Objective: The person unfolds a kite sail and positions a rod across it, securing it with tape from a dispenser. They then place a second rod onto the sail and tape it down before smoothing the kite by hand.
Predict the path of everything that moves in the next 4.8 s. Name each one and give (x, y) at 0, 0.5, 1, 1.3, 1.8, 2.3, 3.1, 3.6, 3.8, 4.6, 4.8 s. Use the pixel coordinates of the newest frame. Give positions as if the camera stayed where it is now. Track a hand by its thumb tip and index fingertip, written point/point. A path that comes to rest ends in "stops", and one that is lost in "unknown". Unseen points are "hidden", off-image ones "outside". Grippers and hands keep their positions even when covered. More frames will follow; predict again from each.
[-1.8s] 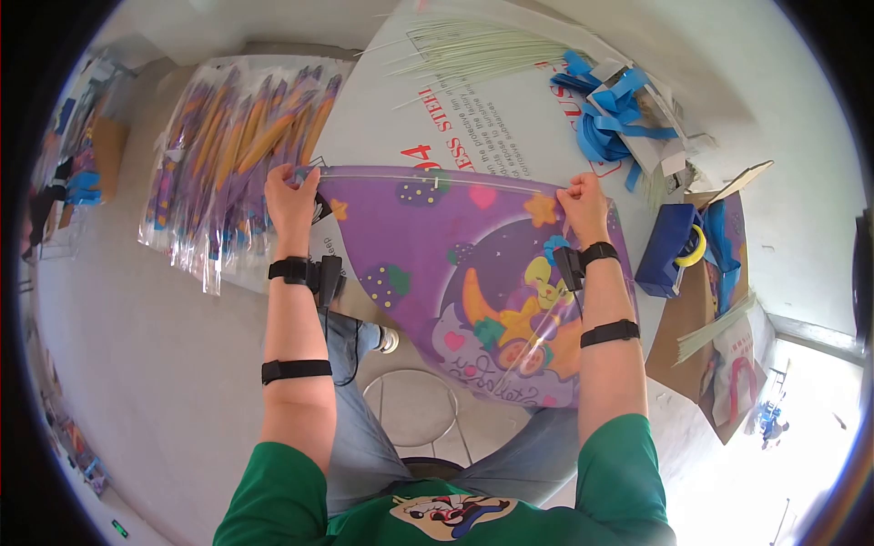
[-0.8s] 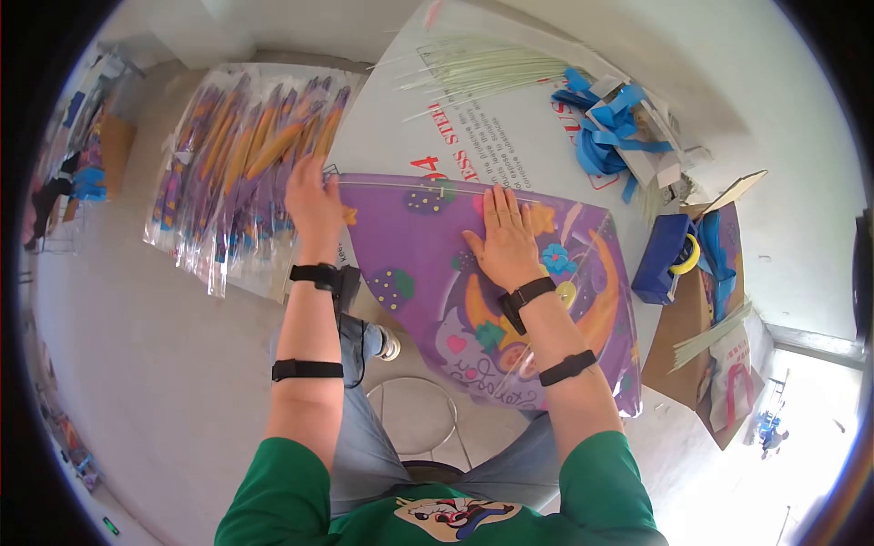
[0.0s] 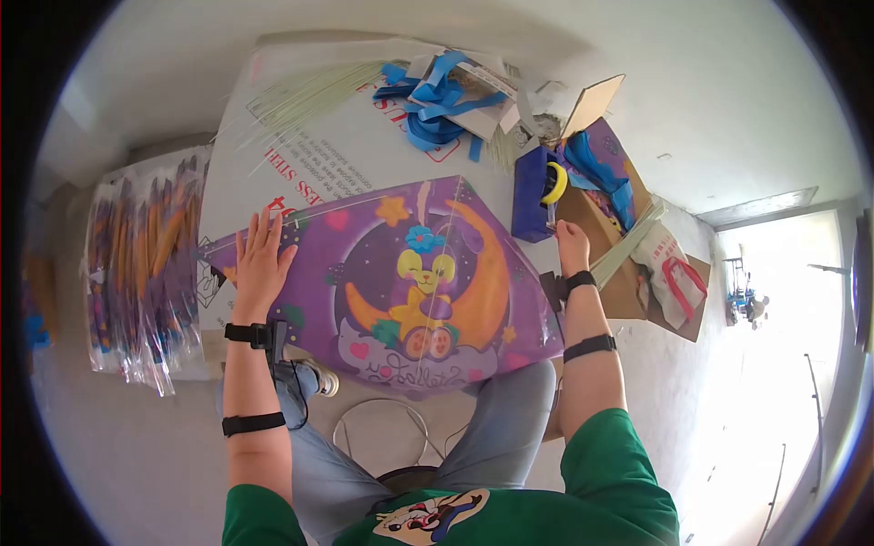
piece of clear tape: hidden (556, 216) (533, 253) (493, 245) (309, 217) (303, 220) (301, 218) (303, 216) (303, 215) hidden hidden
left hand: (289, 247)/(277, 213) (293, 248)/(280, 217) (292, 250)/(278, 219) (292, 252)/(281, 222) (272, 248)/(276, 225) (281, 243)/(288, 226) (287, 239)/(291, 215) (295, 237)/(295, 211) (297, 238)/(295, 211) (308, 255)/(297, 224) (309, 255)/(298, 224)
right hand: (562, 220)/(563, 221) (558, 218)/(555, 221) (540, 245)/(539, 249) (499, 246)/(496, 245) (312, 216)/(311, 216) (307, 216)/(312, 209) (306, 218)/(319, 210) (304, 219)/(318, 211) (306, 219)/(320, 209) (370, 267)/(378, 261) (365, 275)/(371, 267)

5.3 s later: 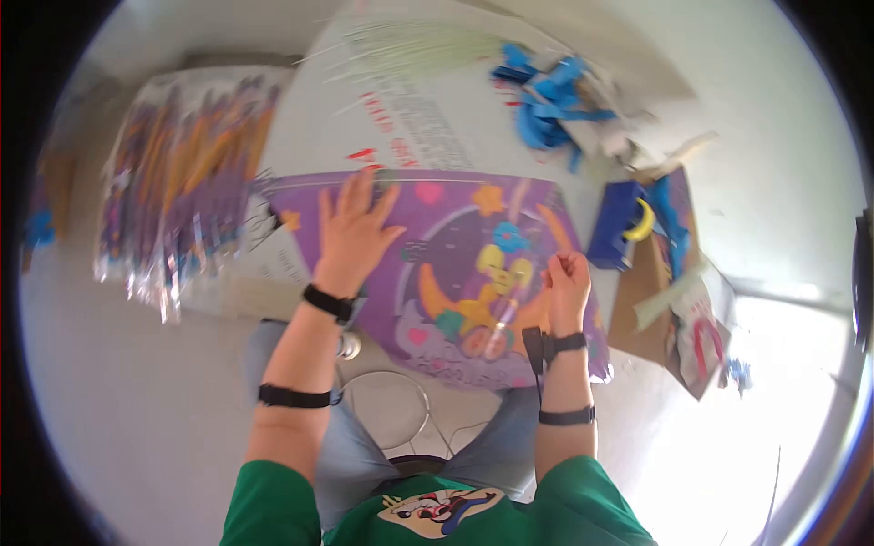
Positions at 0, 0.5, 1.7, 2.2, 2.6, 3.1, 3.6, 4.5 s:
piece of clear tape: hidden (625, 253) (497, 238) (381, 181) stops
left hand: (397, 228)/(393, 185) (394, 215)/(392, 174) (349, 202)/(362, 179) (350, 197)/(361, 178) (348, 198)/(361, 178) (344, 199)/(360, 176) (351, 197)/(369, 173) (353, 198)/(369, 174)
right hand: (552, 257)/(555, 257) (629, 255)/(623, 254) (504, 242)/(500, 236) (384, 185)/(391, 173) (386, 178)/(401, 172) (382, 182)/(397, 176) (381, 182)/(396, 176) (394, 198)/(406, 192)

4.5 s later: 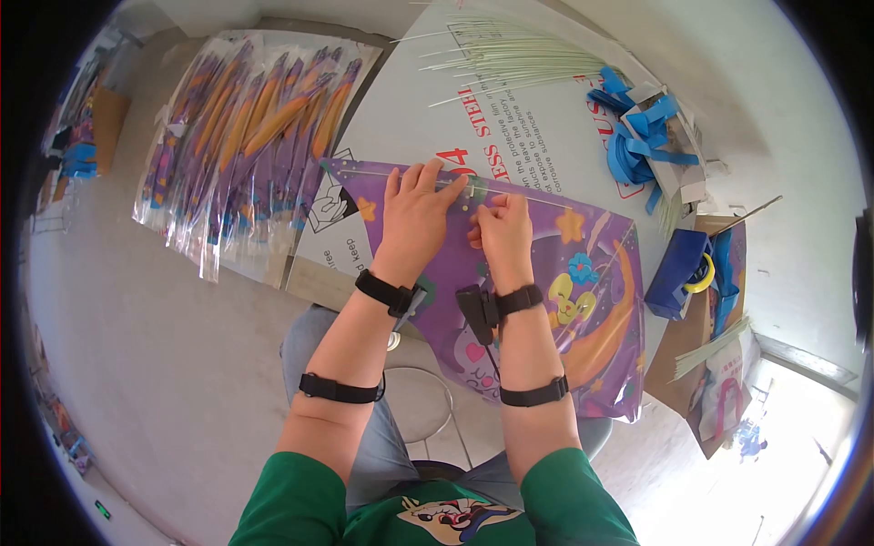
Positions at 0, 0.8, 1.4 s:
left hand: (439, 200)/(460, 178) (465, 229)/(470, 188) (473, 237)/(474, 192)
right hand: (481, 209)/(494, 204) (476, 230)/(484, 191) (519, 349)/(544, 317)

